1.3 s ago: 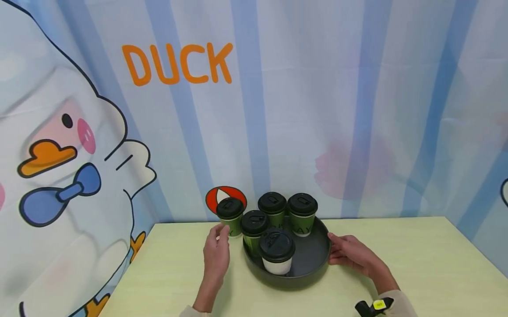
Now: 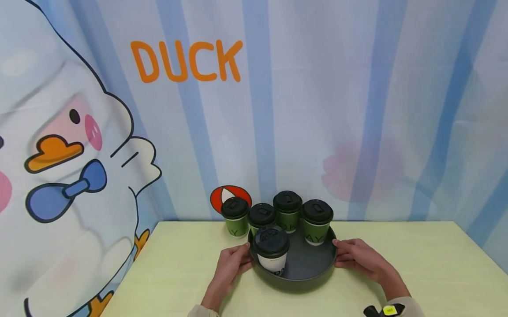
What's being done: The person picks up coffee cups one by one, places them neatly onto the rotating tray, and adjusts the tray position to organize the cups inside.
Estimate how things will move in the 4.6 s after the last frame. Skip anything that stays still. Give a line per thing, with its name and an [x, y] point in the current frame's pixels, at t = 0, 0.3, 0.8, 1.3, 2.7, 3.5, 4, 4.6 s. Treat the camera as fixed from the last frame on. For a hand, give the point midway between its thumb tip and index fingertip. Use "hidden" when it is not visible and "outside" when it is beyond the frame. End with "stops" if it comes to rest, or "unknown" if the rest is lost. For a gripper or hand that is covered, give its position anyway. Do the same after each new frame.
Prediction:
green coffee cup with black lid: [236, 217] [236, 217] [236, 217] [236, 217] [235, 214] [223, 212] [220, 206] [276, 228]
left hand: [251, 238] [251, 238] [250, 238] [250, 238] [237, 201] [227, 198] [224, 193] [278, 212]

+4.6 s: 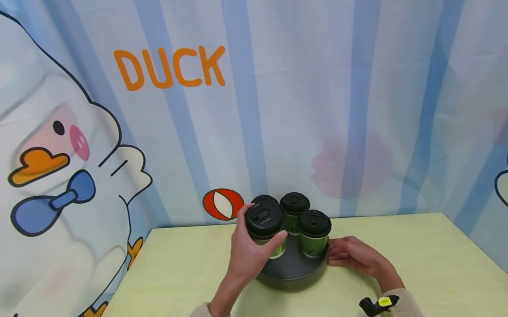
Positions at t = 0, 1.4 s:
green coffee cup with black lid: [267, 228] [287, 252]
left hand: [268, 212] [286, 235]

